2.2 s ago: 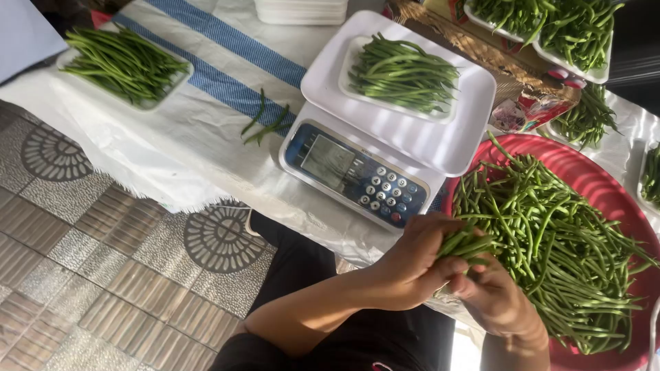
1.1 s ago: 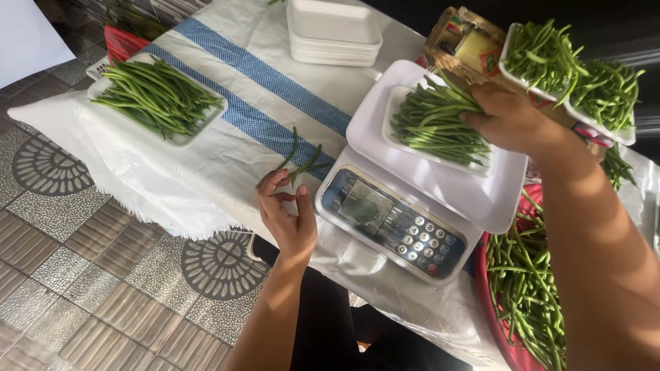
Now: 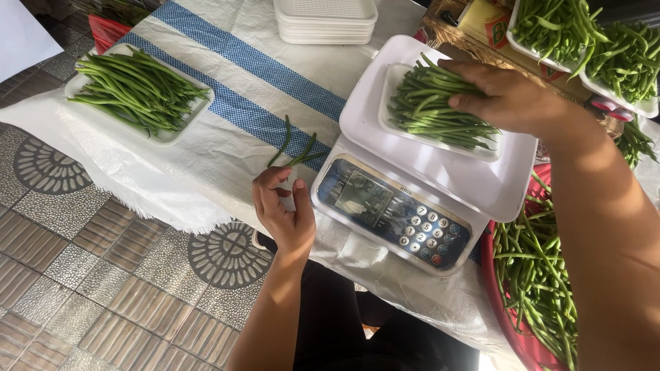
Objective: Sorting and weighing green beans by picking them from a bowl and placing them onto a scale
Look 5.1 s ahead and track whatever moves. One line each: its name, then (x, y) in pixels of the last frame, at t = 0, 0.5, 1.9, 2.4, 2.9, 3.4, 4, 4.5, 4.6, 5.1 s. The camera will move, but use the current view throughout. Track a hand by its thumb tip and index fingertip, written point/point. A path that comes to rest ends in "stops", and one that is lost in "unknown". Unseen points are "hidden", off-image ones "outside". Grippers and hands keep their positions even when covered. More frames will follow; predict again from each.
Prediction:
large bunch of green beans: (443, 80) (437, 80) (432, 89) (447, 84) (447, 84) (447, 84) hidden hidden hidden hidden
single green bean: hidden hidden (443, 166) (443, 166) (443, 164) (440, 139) (437, 109) (432, 116) stops
left hand: (296, 181)/(290, 173) (298, 180)/(293, 174) (297, 180)/(296, 175) (297, 179)/(295, 174) (297, 178)/(297, 174) (299, 180)/(297, 176) (298, 183)/(299, 177) (301, 181)/(302, 176) (300, 181)/(300, 175) (326, 209)/(324, 212)
right hand: (452, 101)/(445, 62) (440, 95)/(440, 58) (443, 127)/(431, 72) (446, 87)/(448, 46) (461, 159)/(479, 169) (507, 121)/(500, 133) (468, 105)/(480, 101) (559, 178)/(567, 170) (584, 201)/(596, 190) (616, 286)/(601, 286)

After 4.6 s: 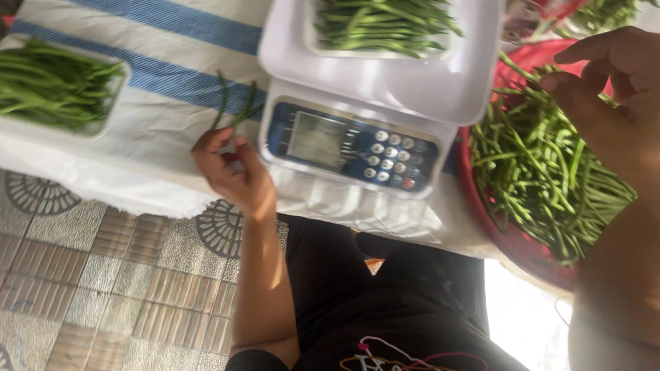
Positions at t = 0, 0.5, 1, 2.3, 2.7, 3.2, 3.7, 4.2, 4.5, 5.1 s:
small bunch of green beans: hidden hidden (626, 139) (525, 158) (547, 169) (557, 176) (542, 171) (543, 167) (546, 169) (534, 165)
left hand: (235, 139)/(232, 133) (259, 162)/(251, 166) (542, 195)/(552, 181) (542, 177)/(539, 165) (550, 184)/(550, 181) (557, 193)/(548, 189) (543, 181)/(542, 175) (546, 181)/(542, 177) (547, 182)/(545, 180) (536, 175)/(538, 167)
right hand: (547, 76)/(560, 58) (596, 163)/(580, 167) (630, 165)/(637, 159) (620, 152)/(628, 149) (627, 175)/(635, 168) (561, 189)/(564, 178) (581, 145)/(588, 134) (657, 126)/outside (655, 141)/outside (552, 192)/(538, 190)

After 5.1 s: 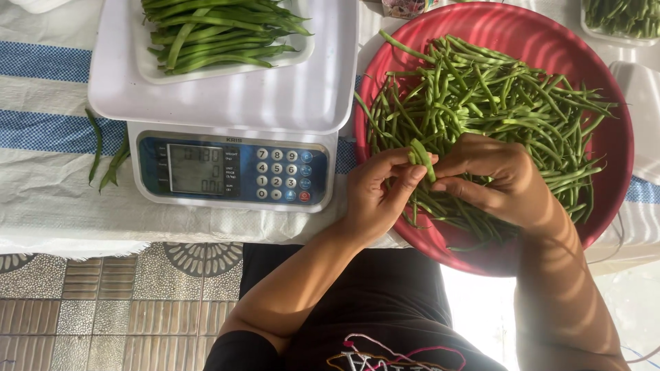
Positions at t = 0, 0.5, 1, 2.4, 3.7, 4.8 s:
small bunch of green beans: (421, 159) (420, 168) (395, 154) (430, 165) (418, 163) (391, 146)
left hand: (422, 170)/(426, 160) (429, 175)/(432, 160) (409, 165)/(410, 156) (435, 188)/(435, 173) (431, 182)/(434, 166) (415, 161)/(411, 151)
right hand: (441, 186)/(431, 184) (431, 180)/(433, 160) (623, 130)/(611, 141) (438, 176)/(443, 167) (443, 175)/(453, 174) (410, 180)/(415, 143)

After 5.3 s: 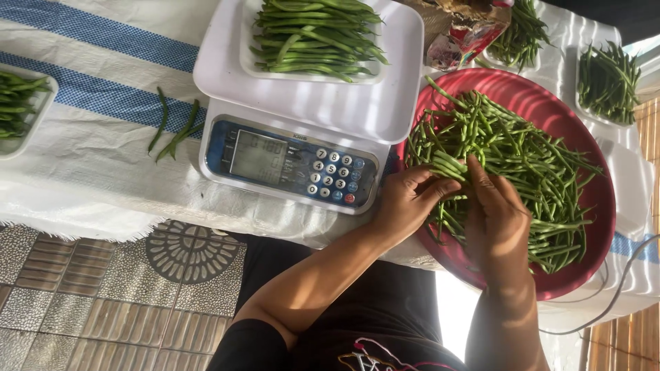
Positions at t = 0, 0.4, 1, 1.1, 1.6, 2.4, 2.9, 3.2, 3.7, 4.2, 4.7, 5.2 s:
small bunch of green beans: (450, 167) (434, 159) (441, 191) (431, 217) (406, 22) outside outside (311, 0) (311, 0) hidden hidden hidden
left hand: (460, 177)/(457, 177) (448, 175)/(452, 149) (462, 209)/(465, 202) (458, 232)/(458, 224) (214, 182)/(194, 171) (180, 160)/(181, 157) stops
right hand: (471, 189)/(470, 159) (472, 190)/(459, 157) (464, 216)/(460, 193) (449, 235)/(440, 232) (411, 35)/(404, 33) outside outside (330, 66)/outside (327, 91)/(328, 1) (307, 22)/outside (308, 53)/outside (315, 73)/outside

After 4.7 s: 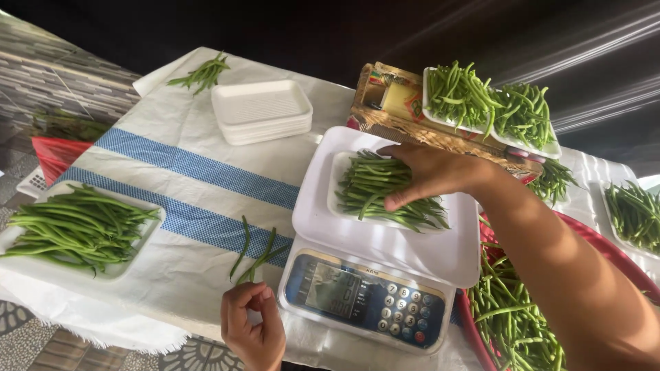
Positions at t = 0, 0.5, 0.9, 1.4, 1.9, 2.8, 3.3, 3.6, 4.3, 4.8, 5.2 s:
left hand: (264, 290)/(265, 287) (265, 291)/(266, 288) (263, 292)/(265, 290) (265, 291)/(267, 289) (266, 290)/(268, 290) (266, 288)/(268, 288) (264, 287)/(266, 286) (249, 282)/(248, 283) outside outside outside
right hand: (386, 208)/(383, 149) (388, 220)/(385, 144) (385, 141)/(385, 152) (400, 156)/(396, 157) (408, 158)/(404, 163) (426, 170)/(424, 177) (462, 230)/(458, 224) outside outside/(569, 346) (605, 309)/(633, 309) outside/(637, 356)

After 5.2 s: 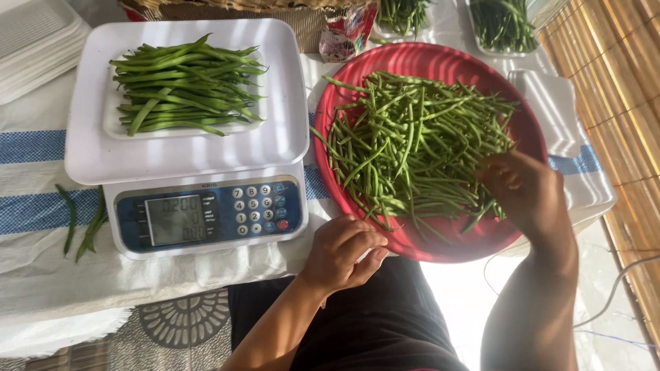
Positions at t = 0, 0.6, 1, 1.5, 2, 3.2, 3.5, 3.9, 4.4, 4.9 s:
small bunch of green beans: hidden hidden hidden (413, 201) (361, 198) (367, 210) (368, 203) (362, 202) (372, 211) (360, 201)
left hand: (384, 246)/(383, 240) (383, 241)/(383, 238) (382, 241)/(383, 238) (377, 219)/(380, 209) (371, 205)/(367, 196) (375, 211)/(373, 205) (377, 213)/(367, 202) (378, 212)/(372, 198) (374, 210)/(374, 201) (368, 206)/(364, 191)
right hand: (484, 172)/(481, 159) (396, 176)/(395, 170) (420, 129)/(426, 128) (412, 185)/(407, 177) (399, 166)/(405, 163) (461, 104)/(460, 107) (380, 207)/(381, 203) (377, 213)/(375, 213) (419, 144)/(417, 138) (373, 219)/(377, 212)

